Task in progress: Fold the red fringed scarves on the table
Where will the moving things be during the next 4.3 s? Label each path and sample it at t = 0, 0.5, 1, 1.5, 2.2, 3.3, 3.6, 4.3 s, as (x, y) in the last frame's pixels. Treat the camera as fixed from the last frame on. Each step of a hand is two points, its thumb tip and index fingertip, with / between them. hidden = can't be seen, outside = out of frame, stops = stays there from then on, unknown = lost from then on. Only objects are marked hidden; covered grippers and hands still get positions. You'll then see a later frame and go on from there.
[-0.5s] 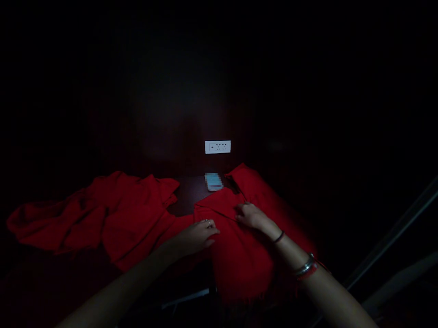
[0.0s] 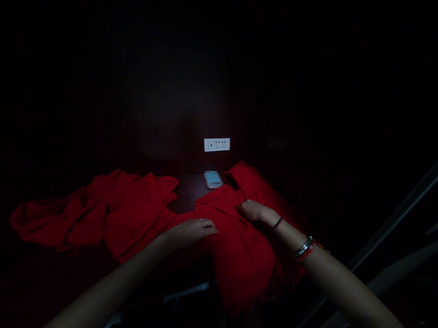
red fringed scarf: (229, 233) (226, 233) (224, 234) (222, 234) (221, 232) stops
left hand: (208, 232)/(219, 235) (200, 237)/(206, 243) (209, 237)/(209, 220) (193, 241)/(196, 233) (201, 216)/(202, 205) (217, 196)/(218, 188) (216, 199)/(214, 192) (211, 204)/(210, 196)
right hand: (244, 211)/(236, 212) (241, 210)/(233, 206) (232, 216)/(231, 206) unknown

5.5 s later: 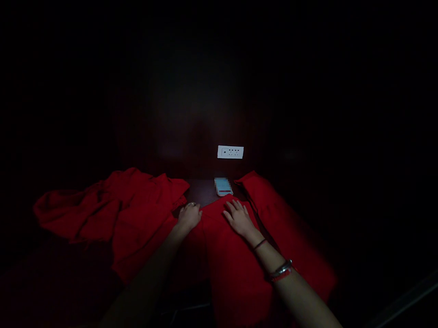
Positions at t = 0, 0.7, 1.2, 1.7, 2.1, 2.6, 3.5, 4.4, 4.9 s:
red fringed scarf: (222, 244) (222, 245) (219, 237) (221, 237) (223, 241) (220, 247) (208, 246) (219, 239) (217, 245)
left hand: (201, 212)/(201, 208) (205, 207)/(202, 208) (210, 203)/(212, 204) (205, 207)/(204, 208) (204, 208)/(203, 208) (173, 230)/(174, 223) (197, 200)/(192, 206) (227, 199)/(224, 198) (200, 204)/(207, 202)
right hand: (224, 213)/(226, 204) (222, 217)/(226, 209) (222, 202)/(214, 199) (232, 193)/(232, 193) (222, 223)/(219, 212) unknown

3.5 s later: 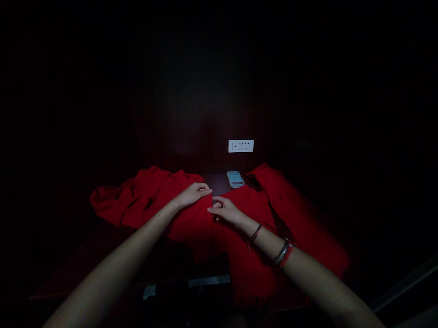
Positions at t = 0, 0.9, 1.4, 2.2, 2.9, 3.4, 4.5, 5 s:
red fringed scarf: (226, 230) (235, 224) (233, 228) (236, 222) (241, 230) (230, 227) stops
left hand: (213, 191)/(209, 196) (241, 188)/(237, 188) (216, 194)/(222, 192) (212, 170)/(219, 165) (211, 229)/(211, 213) (210, 197)/(211, 193) (213, 199)/(214, 195) (210, 209)/(211, 200)
right hand: (206, 210)/(205, 203) (238, 199)/(235, 193) (223, 208)/(222, 185) (231, 187)/(225, 180) (240, 229)/(236, 212) (234, 220)/(235, 207) (234, 211)/(235, 201) (237, 208)/(239, 198)

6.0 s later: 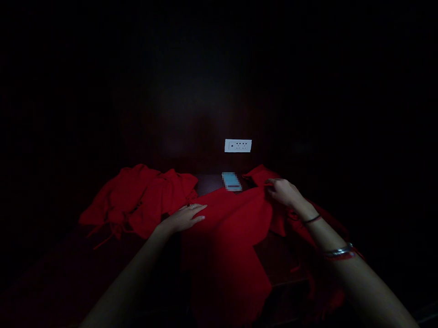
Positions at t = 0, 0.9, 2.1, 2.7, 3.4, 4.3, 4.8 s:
red fringed scarf: (229, 231) (227, 237) (226, 236) (228, 233) (224, 240) (230, 249) (221, 247)
left hand: (204, 217)/(207, 206) (203, 211)/(207, 205) (189, 211)/(192, 206) (190, 214)/(191, 209) (193, 233)/(199, 219) (201, 259)/(189, 226) (190, 249)/(190, 229)
right hand: (268, 188)/(265, 184) (227, 217)/(225, 206) (226, 204)/(225, 199) (211, 265)/(198, 264) (215, 265)/(193, 266) (220, 247)/(205, 239) (214, 240)/(207, 235)

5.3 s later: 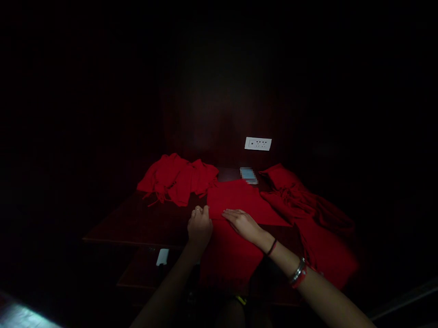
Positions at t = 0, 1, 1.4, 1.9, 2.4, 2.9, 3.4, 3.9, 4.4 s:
left hand: (207, 216)/(208, 210) (218, 215)/(218, 204) (226, 209)/(224, 200) (222, 202)/(221, 197) (221, 203)/(221, 195) (222, 208)/(218, 197) (230, 201)/(227, 193) unknown
right hand: (229, 221)/(220, 216) (244, 226)/(236, 213) (259, 202)/(258, 196) (256, 199)/(255, 198) (263, 189)/(263, 185) (240, 205)/(241, 196) (257, 191)/(255, 189) (254, 191)/(251, 184) (235, 206)/(238, 194)

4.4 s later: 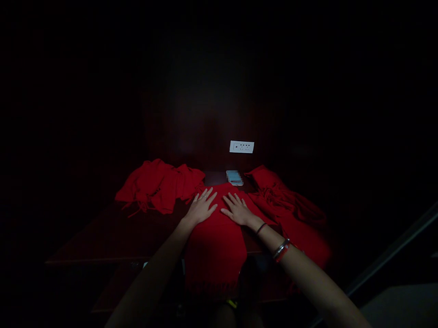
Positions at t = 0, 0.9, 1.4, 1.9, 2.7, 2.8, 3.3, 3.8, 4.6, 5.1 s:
left hand: (217, 206)/(216, 194) (209, 206)/(206, 198) (196, 200)/(195, 199) (201, 201)/(199, 196) (212, 201)/(211, 194) (212, 203)/(210, 195) (201, 205)/(209, 201) (200, 202)/(196, 195) unknown
right hand: (223, 209)/(225, 196) (240, 205)/(242, 198) (224, 214)/(228, 207) (242, 204)/(242, 202) (246, 185)/(245, 185) (246, 191)/(245, 189) (248, 191)/(244, 184) (233, 208)/(238, 202) (222, 208)/(229, 199) (232, 207)/(237, 201)

